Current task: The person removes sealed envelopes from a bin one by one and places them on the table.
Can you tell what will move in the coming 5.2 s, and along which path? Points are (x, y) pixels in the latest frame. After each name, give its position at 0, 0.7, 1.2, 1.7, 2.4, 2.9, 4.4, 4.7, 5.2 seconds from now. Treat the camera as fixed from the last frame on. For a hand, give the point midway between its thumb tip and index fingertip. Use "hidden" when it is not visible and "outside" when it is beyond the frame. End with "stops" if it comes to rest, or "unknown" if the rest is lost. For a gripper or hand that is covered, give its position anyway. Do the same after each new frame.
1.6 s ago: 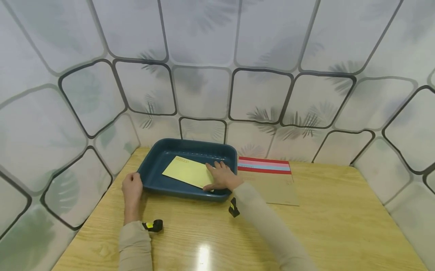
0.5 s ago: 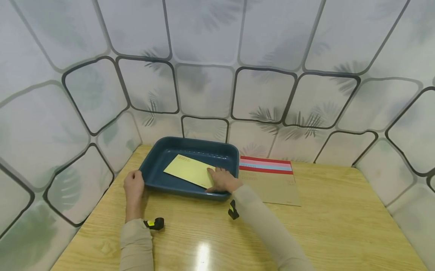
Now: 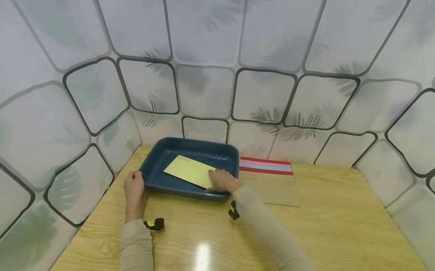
yellow envelope: (192, 172) (192, 168) (191, 164) (197, 165) (202, 164) (212, 163) (263, 173) (274, 179) (272, 189)
right hand: (207, 183) (208, 184) (212, 178) (219, 171) (223, 165) (235, 162) (292, 181) (303, 184) (301, 190)

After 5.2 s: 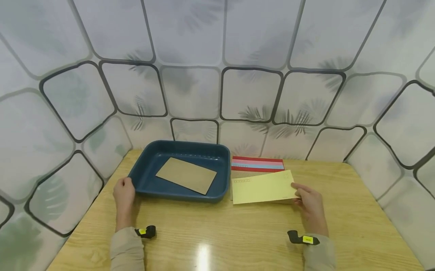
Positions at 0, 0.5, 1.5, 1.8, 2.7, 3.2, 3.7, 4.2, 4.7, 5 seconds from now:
yellow envelope: (264, 187) (261, 192) (262, 193) (261, 194) stops
right hand: (292, 187) (292, 196) (292, 197) (293, 196) (295, 195) (294, 194) (292, 194) (259, 180) (219, 172) (207, 175)

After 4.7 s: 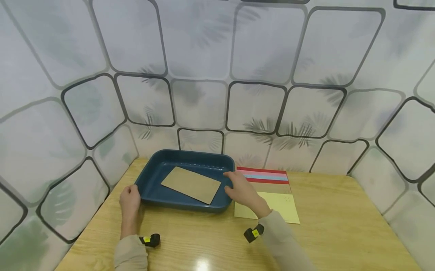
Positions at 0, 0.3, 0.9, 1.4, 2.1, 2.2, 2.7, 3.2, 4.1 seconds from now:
brown envelope: (191, 184) (191, 184) (190, 184) (191, 184) (191, 184) (192, 183) (193, 184) (192, 183) (208, 164)
right hand: (224, 181) (212, 183) (202, 183) (203, 188) (204, 189) (204, 189) (210, 185) (209, 180) (232, 165)

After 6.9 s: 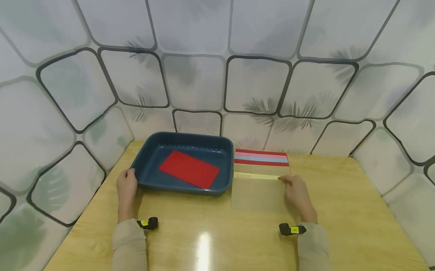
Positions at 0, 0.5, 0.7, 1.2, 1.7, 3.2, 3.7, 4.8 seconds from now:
right hand: (283, 180) (286, 177) (286, 177) (286, 176) (290, 174) (292, 183) (279, 171) (221, 164)

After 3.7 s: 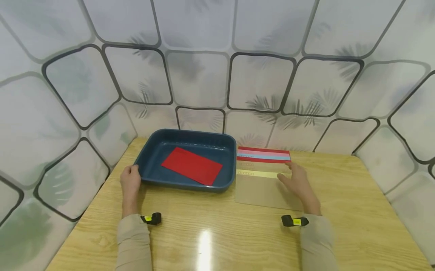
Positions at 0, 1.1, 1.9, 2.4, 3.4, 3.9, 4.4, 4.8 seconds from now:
red envelope: (192, 166) (192, 166) (191, 168) (191, 168) (190, 164) (189, 166) (190, 158) (191, 150)
right hand: (282, 168) (224, 161) (203, 165) (205, 168) (206, 168) (205, 159) (207, 152) (211, 145)

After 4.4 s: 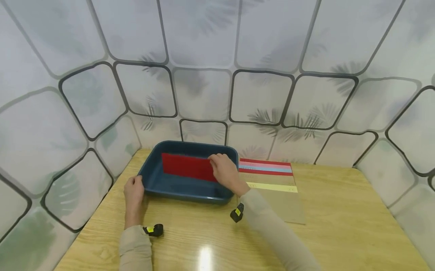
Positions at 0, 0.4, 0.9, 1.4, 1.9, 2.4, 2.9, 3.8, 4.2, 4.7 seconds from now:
red envelope: (192, 168) (194, 160) (204, 153) (227, 157) (249, 162) (268, 180) (279, 199) (271, 207) stops
right hand: (209, 162) (213, 155) (229, 148) (252, 151) (274, 160) (289, 175) (296, 191) (284, 191) stops

